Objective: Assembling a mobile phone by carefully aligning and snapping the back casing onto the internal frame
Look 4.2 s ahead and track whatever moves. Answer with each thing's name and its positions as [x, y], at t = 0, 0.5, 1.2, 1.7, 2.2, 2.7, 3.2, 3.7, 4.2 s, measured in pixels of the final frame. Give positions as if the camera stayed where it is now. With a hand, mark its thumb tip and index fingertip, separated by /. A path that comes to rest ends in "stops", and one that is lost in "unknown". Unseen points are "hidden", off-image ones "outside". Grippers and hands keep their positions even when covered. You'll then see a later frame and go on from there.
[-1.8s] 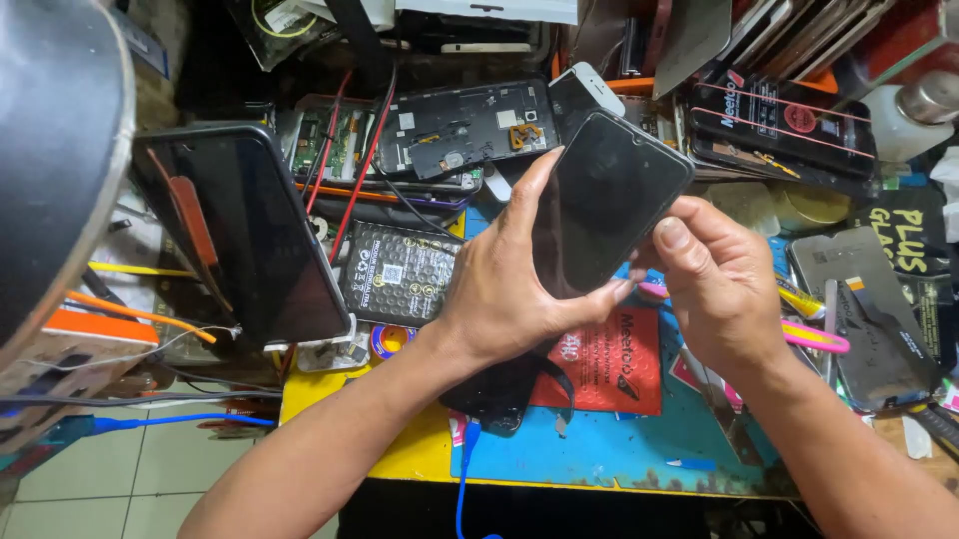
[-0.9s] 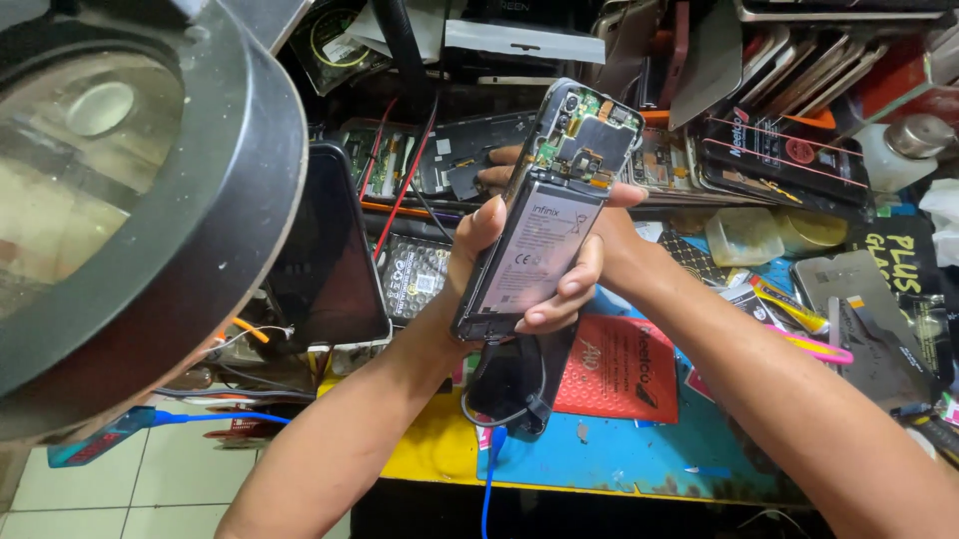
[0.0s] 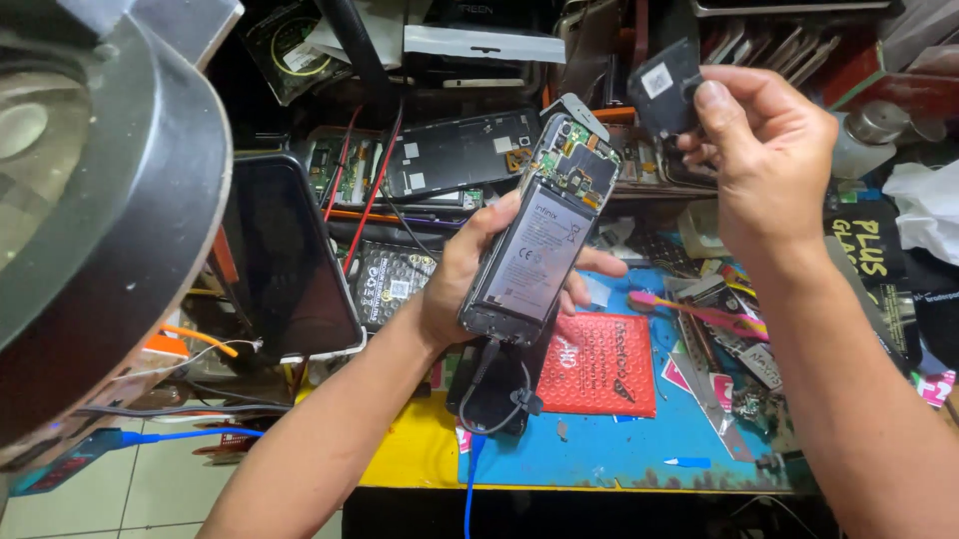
opened Infinix phone with exposed battery: [542, 229] [557, 268] [559, 296] [561, 303] [557, 296] [553, 286] [551, 289] [553, 297] [554, 297]
small black motherboard cover with QR sticker: [667, 88] [658, 196] [612, 247] [602, 247] [596, 244] [586, 228] [581, 232] [583, 239] [591, 235]
short black charging cable with strap: [491, 407] [504, 409] [489, 410] [486, 416] [487, 415] [501, 411] [501, 414] [493, 423] [480, 433]
left hand: [509, 195]/[594, 221] [558, 245]/[599, 277] [579, 269]/[591, 273] [573, 247]/[560, 279] [580, 245]/[582, 268] [571, 231]/[577, 250] [573, 235]/[567, 255] [578, 243]/[557, 267] [567, 234]/[584, 250]
right hand: [699, 90]/[694, 78] [678, 190]/[681, 139] [612, 236]/[612, 211] [603, 236]/[604, 196] [612, 244]/[606, 228] [610, 239]/[605, 229] [607, 227]/[603, 180] [606, 221]/[594, 210] [563, 188]/[540, 150]

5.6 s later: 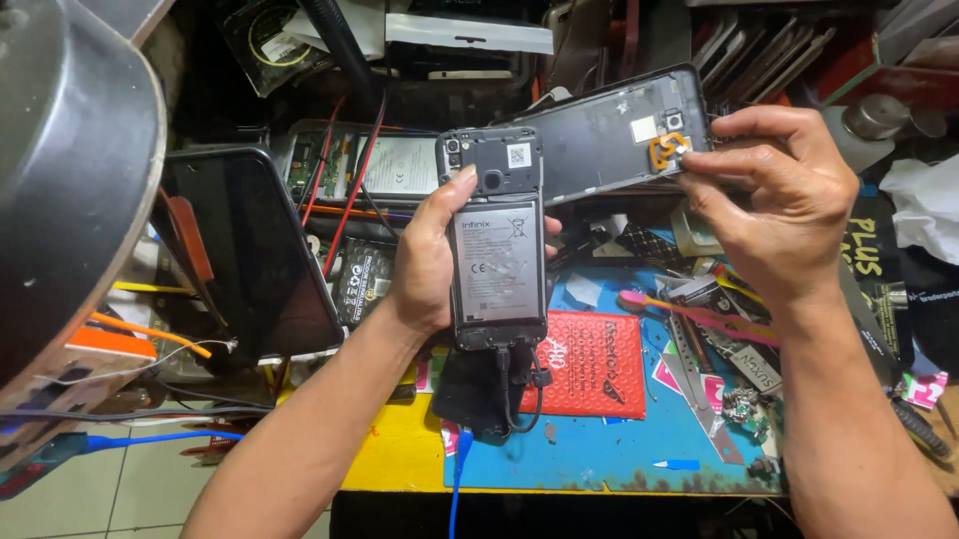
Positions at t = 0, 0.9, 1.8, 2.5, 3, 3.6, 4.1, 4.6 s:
opened Infinix phone with exposed battery: [494, 237] [516, 272] [511, 260] [512, 258] [509, 259] [506, 257] [505, 254] [518, 265]
small black motherboard cover with QR sticker: [493, 162] [536, 196] [519, 184] [520, 183] [516, 185] [511, 182] [509, 178] [524, 190]
black phone back casing with orange flex cable: [617, 138] [686, 176] [644, 189] [604, 213] [616, 195] [613, 191] [605, 202] [641, 180]
short black charging cable with strap: [521, 392] [495, 428] [520, 409] [524, 405] [519, 406] [518, 405] [519, 405] [523, 418]
left hand: [465, 171]/[533, 198] [497, 197]/[567, 225] [493, 186]/[558, 203] [494, 185]/[560, 205] [493, 188]/[551, 202] [486, 187]/[551, 222] [482, 185]/[548, 210] [499, 195]/[572, 209]
right hand: [686, 163]/[699, 154] [667, 240]/[669, 125] [644, 210]/[653, 149] [598, 246]/[617, 167] [596, 245]/[646, 141] [591, 234]/[652, 135] [576, 246]/[636, 145] [604, 241]/[685, 116]

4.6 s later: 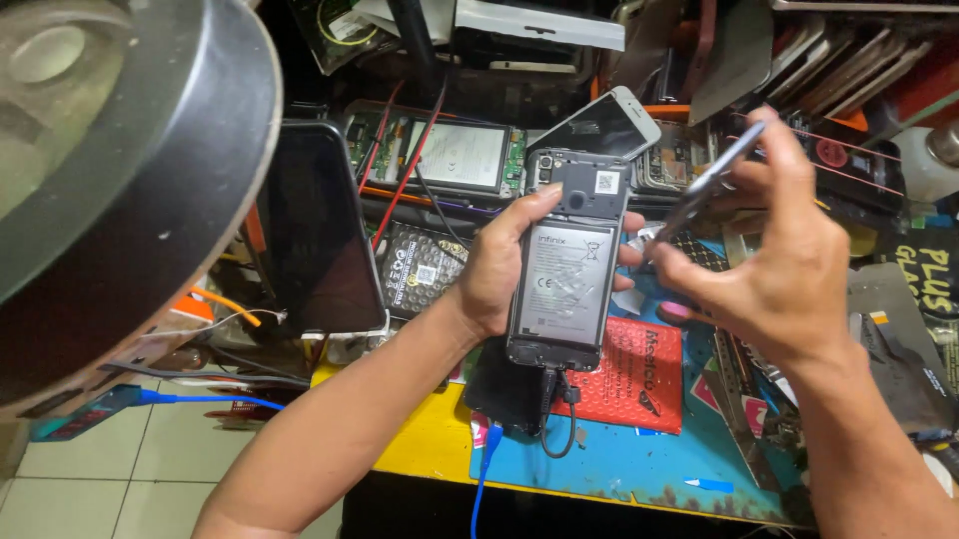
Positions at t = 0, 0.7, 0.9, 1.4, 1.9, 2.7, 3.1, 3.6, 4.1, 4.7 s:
opened Infinix phone with exposed battery: [566, 259] [584, 310] [585, 309] [586, 305] [554, 243] [558, 249] [549, 252] stops
small black motherboard cover with QR sticker: [581, 184] [640, 260] [642, 259] [638, 249] [567, 164] [574, 177] [568, 179] [568, 184] stops
black phone back casing with orange flex cable: [707, 183] [616, 112] [549, 126] [503, 147] [451, 147] stops
silver-backed LCD panel: [896, 341] [896, 341] [896, 341] [896, 341] [896, 341] [896, 341] [896, 341] [901, 354] [899, 362] [917, 375]
short black charging cable with strap: [559, 413] [478, 428] [475, 428] [488, 428] [566, 398] [568, 401] [558, 402] stops
left hand: [555, 187]/[629, 208] [614, 261]/[654, 315] [612, 259]/[660, 311] [604, 243]/[657, 308] [537, 172]/[613, 191] [549, 187]/[606, 202] [545, 189]/[595, 199] [547, 192]/[598, 209] stops
right hand: [657, 243]/[762, 120] [618, 162]/[713, 21] [555, 161]/[620, 45] [515, 189]/[578, 79] [898, 127]/[899, 100] [823, 432]/[863, 379] [902, 396]/[931, 364] [881, 407]/[955, 354] [942, 398]/outside outside

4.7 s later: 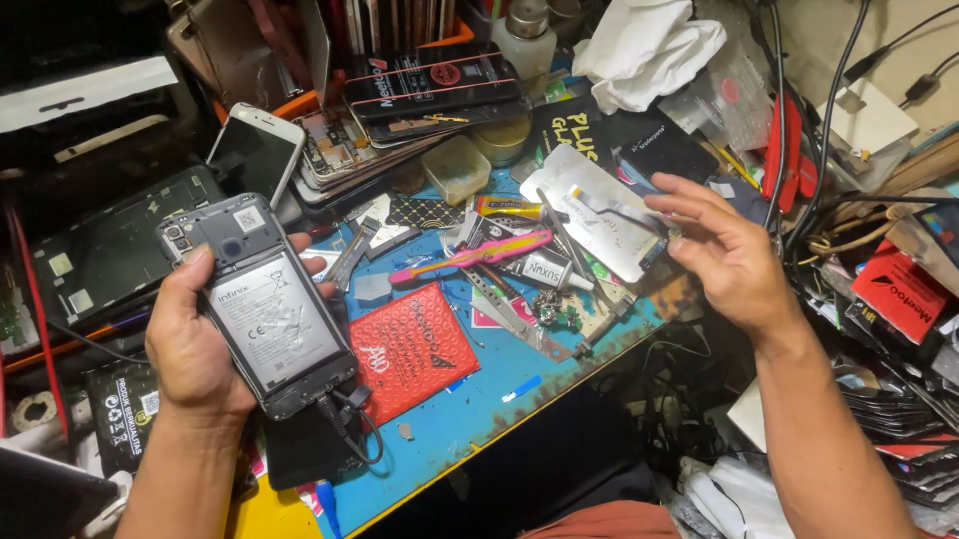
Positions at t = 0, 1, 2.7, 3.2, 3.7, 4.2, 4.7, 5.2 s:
opened Infinix phone with exposed battery: [258, 304] [271, 309] [258, 364] [269, 329] [280, 319] [290, 319] [296, 330] [293, 333]
small black motherboard cover with QR sticker: [223, 234] [237, 236] hidden [249, 247] [258, 238] [278, 235] [289, 243] [285, 243]
silver-backed LCD panel: [596, 211] [594, 219] [300, 321] [330, 321] [351, 315] [370, 317] [364, 336] [376, 333]
short black charging cable with strap: [352, 427] [356, 435] hidden [353, 461] [363, 452] [357, 457] [332, 474] [330, 478]
left hand: [204, 254]/[282, 234] [216, 254]/[296, 238] [266, 278]/[267, 283] [283, 286]/[283, 256] [292, 279]/[297, 245] [307, 275]/[321, 257] [316, 287]/[330, 270] [314, 291]/[333, 265]
right hand: [674, 244]/[648, 207] [666, 246]/[640, 238] [762, 326]/[772, 328] [763, 337]/[784, 333] [787, 322]/[776, 316] [694, 317]/[702, 295] [384, 307]/[366, 291] [370, 289]/[363, 260]

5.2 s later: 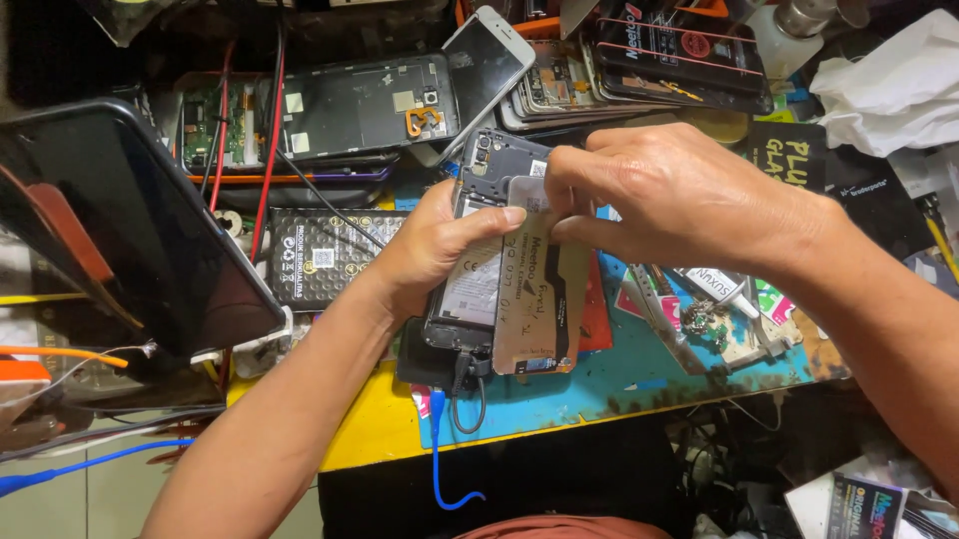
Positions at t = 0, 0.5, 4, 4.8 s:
opened Infinix phone with exposed battery: [477, 247] [469, 230] [487, 264] [468, 295]
small black motherboard cover with QR sticker: [506, 159] [486, 140] [514, 208] [505, 242]
silver-backed LCD panel: [539, 277] [538, 255] hidden hidden
short black charging cable with strap: [468, 394] [486, 383] [457, 403] [431, 408]
left hand: [522, 215]/[531, 197] [502, 191]/[517, 179] [543, 229]/[533, 244] [545, 258]/[526, 219]
right hand: [563, 233]/[571, 203] [603, 185]/[595, 149] outside [899, 426]/[889, 416]

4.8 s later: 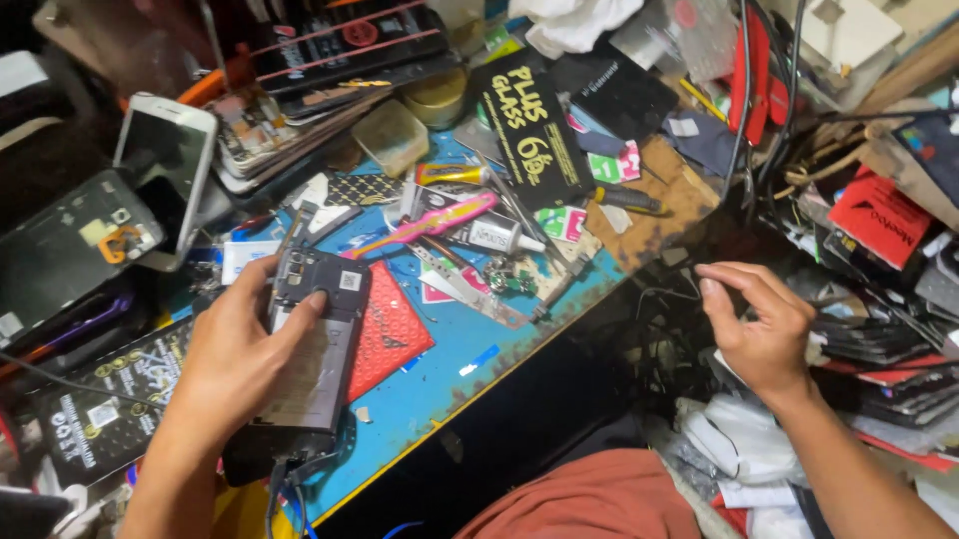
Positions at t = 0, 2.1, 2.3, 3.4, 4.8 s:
white charging cable: hidden [635, 370] [651, 318] [618, 358] [693, 255]
left hand: [317, 299]/[298, 266] [591, 309]/[596, 311] [613, 335]/[626, 347] [684, 429]/[679, 425] [639, 242]/[646, 214]
right hand: [712, 278]/[702, 272] [666, 319]/[656, 317] [663, 330]/[651, 331] [672, 351]/[643, 338] [665, 43]/[672, 46]

